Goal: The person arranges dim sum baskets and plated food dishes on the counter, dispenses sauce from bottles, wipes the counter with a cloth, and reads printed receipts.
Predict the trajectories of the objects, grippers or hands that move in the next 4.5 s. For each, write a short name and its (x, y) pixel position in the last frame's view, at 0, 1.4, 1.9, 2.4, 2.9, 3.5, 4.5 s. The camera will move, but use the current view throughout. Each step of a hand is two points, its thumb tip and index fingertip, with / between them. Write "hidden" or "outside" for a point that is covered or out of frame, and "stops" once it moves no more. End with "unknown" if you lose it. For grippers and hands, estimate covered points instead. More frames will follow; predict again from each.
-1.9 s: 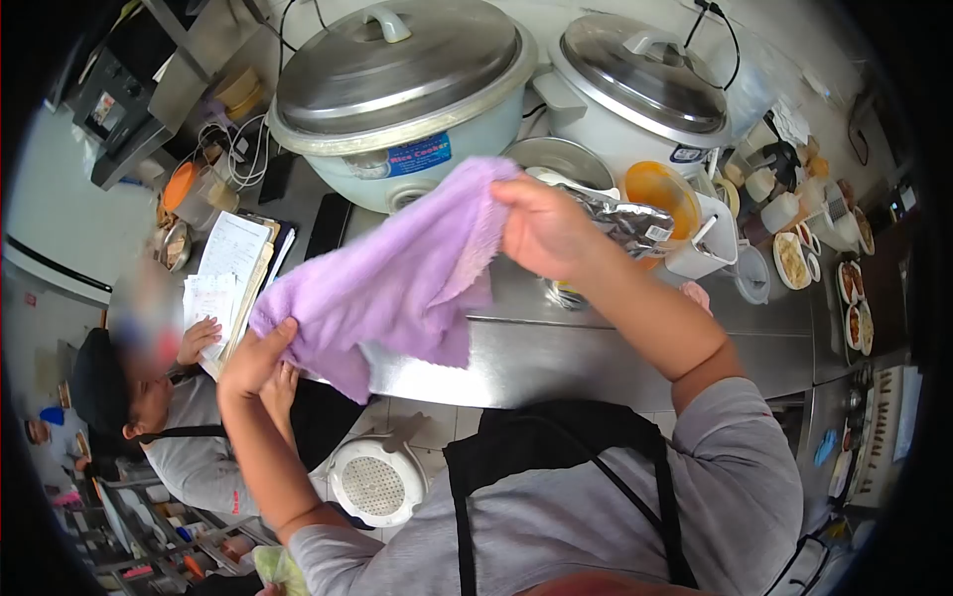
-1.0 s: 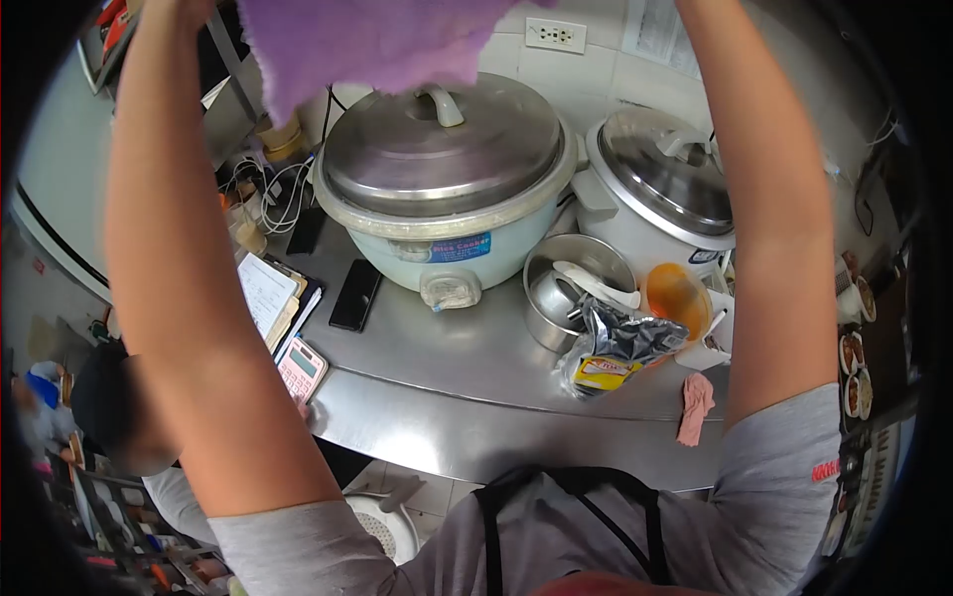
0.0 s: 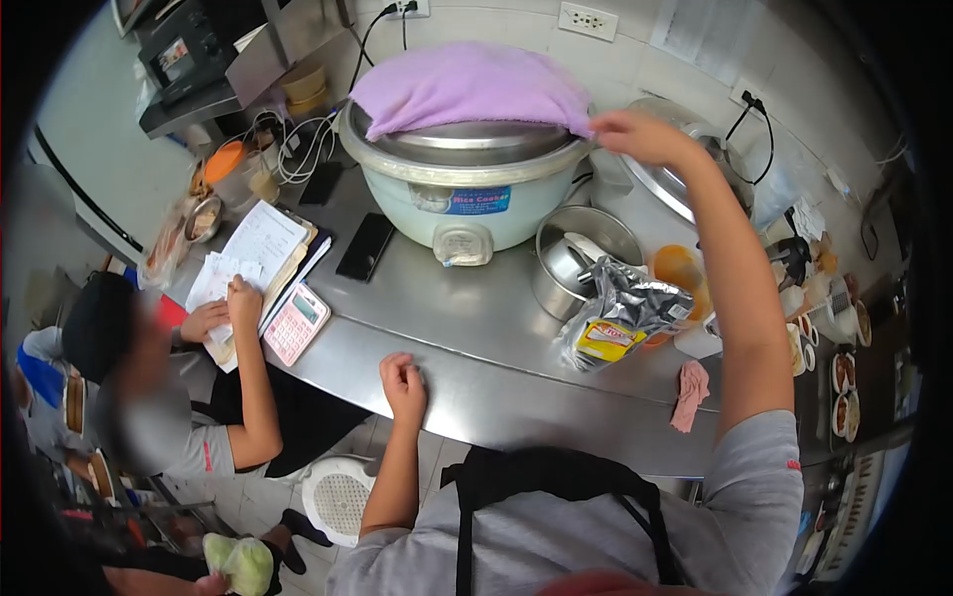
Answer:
purple cloth: (469, 89) (567, 106) stops
dark bamboo basket of siomai on a white plate: hidden outside outside (444, 452) (534, 431) (598, 460) (791, 453)
paper-lined bamboo basket of dumplings on a white plate: hidden (238, 582) (238, 582) (238, 582) (416, 407) (474, 379) (767, 441)
left hand: (407, 366)/(406, 357) (462, 390)/(448, 383) (505, 460)/(494, 447) (380, 591)/(387, 572) (382, 434)/(389, 433) (419, 414)/(413, 403) (706, 462)/(702, 439)
right hand: (608, 142)/(595, 129) (706, 128)/(703, 119) (768, 199)/(745, 147) (512, 457)/(502, 427) (576, 437)/(571, 424) (640, 491)/(639, 469) (787, 481)/(790, 473)

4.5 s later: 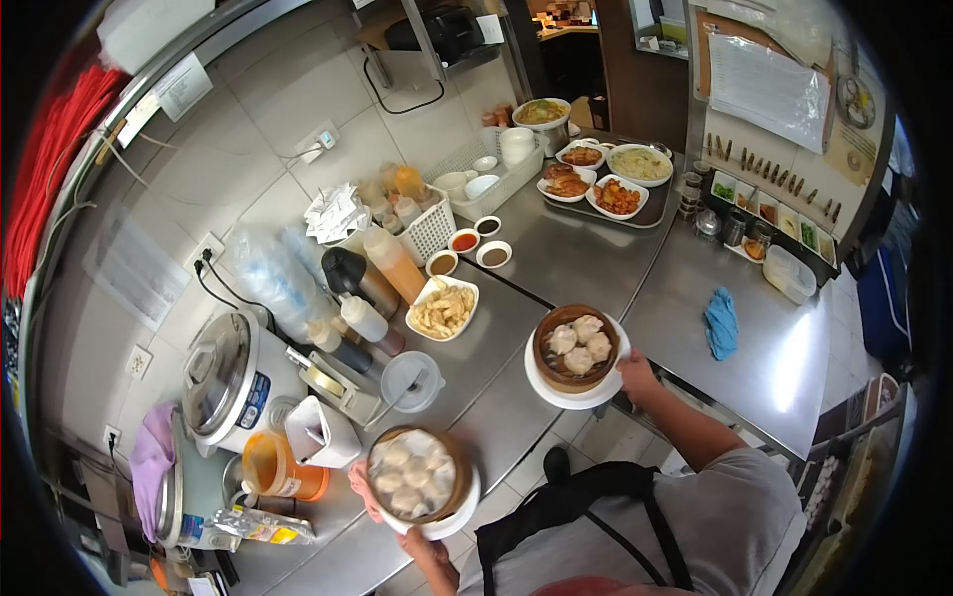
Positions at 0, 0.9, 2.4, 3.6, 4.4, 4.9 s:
dark bamboo basket of siomai on a white plate: (576, 350) (640, 293) (640, 281) (640, 282) (641, 279) (632, 253)
paper-lined bamboo basket of dumplings on a white plate: (418, 477) (542, 302) (558, 274) (556, 279) (556, 282) (559, 235)
left hand: (418, 526)/(403, 510) (510, 358)/(505, 348) (522, 317)/(522, 321) (521, 319)/(510, 313) (523, 313)/(510, 308) (527, 264)/(517, 261)
right hand: (617, 364)/(614, 351) (674, 313)/(672, 301) (675, 302)/(671, 295) (674, 305)/(670, 299) (674, 303)/(670, 297) (663, 279)/(660, 275)

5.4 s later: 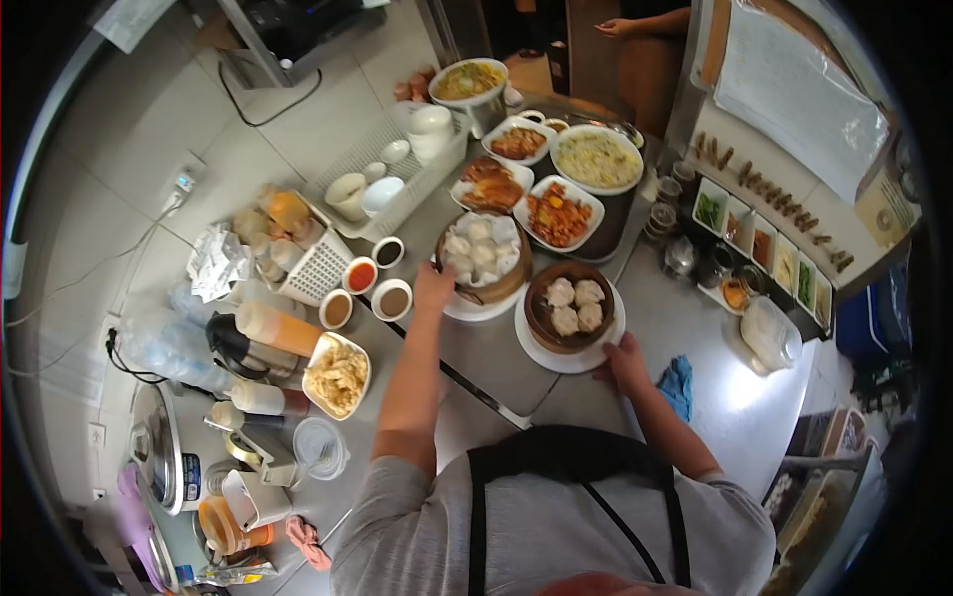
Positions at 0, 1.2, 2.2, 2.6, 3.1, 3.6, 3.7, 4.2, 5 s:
squeeze bottle of reddish-brown oil: (268, 399) (268, 399) (373, 342) (530, 259) (530, 201) (552, 199) (549, 212) (648, 260) (590, 273)
left hand: (446, 265)/(431, 266) (269, 341)/(240, 365) (366, 353)/(328, 327) (420, 300)/(407, 284) (430, 299)/(422, 288) (434, 297)/(426, 286) (433, 299)/(425, 288) (452, 309)/(444, 298) (468, 292)/(459, 285)
right hand: (607, 346)/(608, 335) (613, 334)/(617, 321) (454, 386)/(439, 314) (529, 281)/(499, 235) (502, 215)/(483, 202) (528, 212)/(511, 200) (531, 222)/(505, 209) (638, 275)/(605, 258) (591, 313)/(587, 236)

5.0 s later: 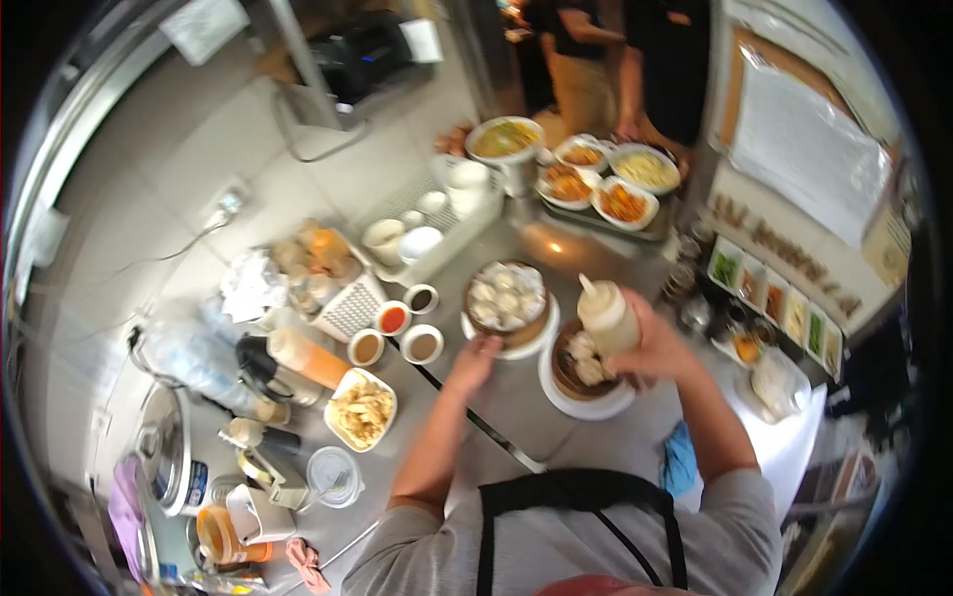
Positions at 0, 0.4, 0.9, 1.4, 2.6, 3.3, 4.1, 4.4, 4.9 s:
squeeze bottle of reddish-brown oil: (612, 328) (435, 406) (267, 416) (281, 419) stops
white printed receipt: hidden hidden hidden hidden (435, 373) (526, 391) stops
left hand: (498, 341)/(489, 334) (430, 403)/(399, 377) (257, 400)/(236, 411) (234, 375)/(202, 389) (427, 388)/(429, 374) (515, 416)/(519, 405) (522, 421)/(513, 398) (521, 421)/(513, 398) (516, 407)/(503, 391)
right hand: (611, 363)/(611, 295) (486, 452)/(479, 392) (557, 436)/(550, 420) (560, 423)/(555, 412) (556, 420)/(553, 412) (558, 398)/(552, 388) (547, 408)/(537, 406) (557, 403)/(549, 400) (578, 396)/(571, 393)

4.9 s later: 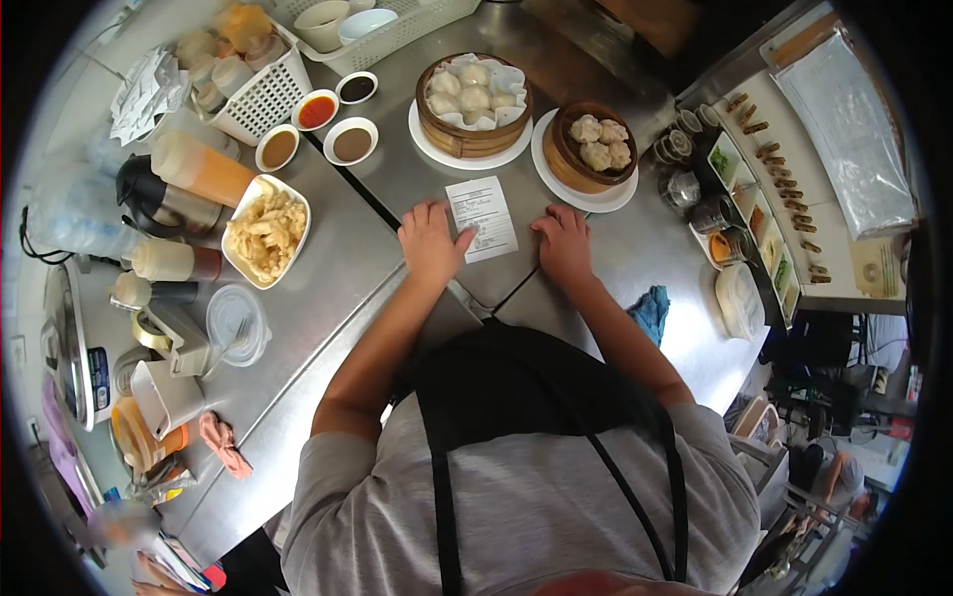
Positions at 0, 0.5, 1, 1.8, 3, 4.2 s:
dark bamboo basket of siomai on a white plate: (590, 149) (590, 149) (590, 149) (590, 149) (608, 101) (609, 89)
paper-lined bamboo basket of dumplings on a white plate: (472, 106) (472, 106) (472, 106) (472, 106) (508, 55) (514, 42)
white printed receipt: (482, 218) (418, 175) (190, 231) (150, 80) hidden hidden
small white sauce dish: (360, 4) (360, 4) (360, 4) (360, 4) (360, 4) outside
left hand: (468, 234)/(454, 212) (402, 191)/(398, 184) (174, 250)/(133, 237) (124, 72)/(121, 79) (491, 60)/(474, 69) (455, 4)/(452, 7)
right hand: (546, 235)/(538, 229) (546, 236)/(540, 227) (544, 242)/(539, 227) (543, 238)/(537, 221) (612, 151)/(619, 146) (699, 184)/(702, 174)

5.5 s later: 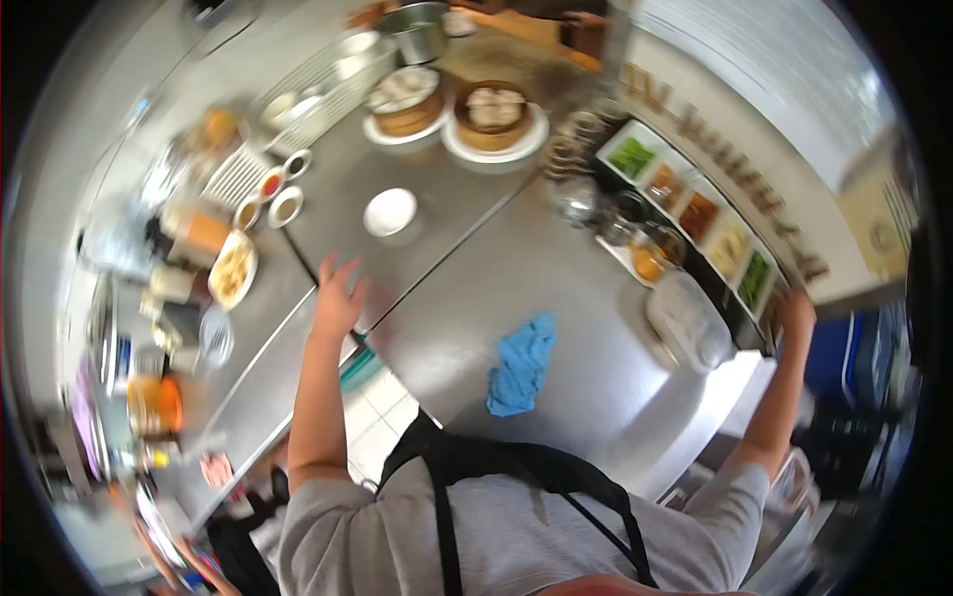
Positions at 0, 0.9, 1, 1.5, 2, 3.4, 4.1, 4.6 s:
small white sauce dish: (390, 212) (390, 212) (390, 212) (390, 212) (349, 195) (289, 202) (316, 178) (327, 159)
pinch of shredded ginger: hidden hidden (417, 182) (327, 210) (316, 190) hidden (221, 159) (221, 159)
squeeze bottle of black sauce: hidden hidden hidden hidden (197, 160) (312, 174) (343, 141) (347, 119)
left hand: (362, 285)/(354, 263) (306, 270)/(302, 254) (292, 264)/(289, 246) (183, 189)/(181, 182) (201, 149)/(196, 152) (284, 187)/(278, 176) (321, 199)/(303, 175) (332, 178)/(314, 157)
right hand: (781, 295)/(786, 294) (576, 168)/(579, 163) (433, 175)/(440, 181) (333, 207)/(336, 203) (321, 190)/(320, 186) (325, 193)/(307, 155) (337, 149)/(335, 143) (342, 129)/(341, 123)

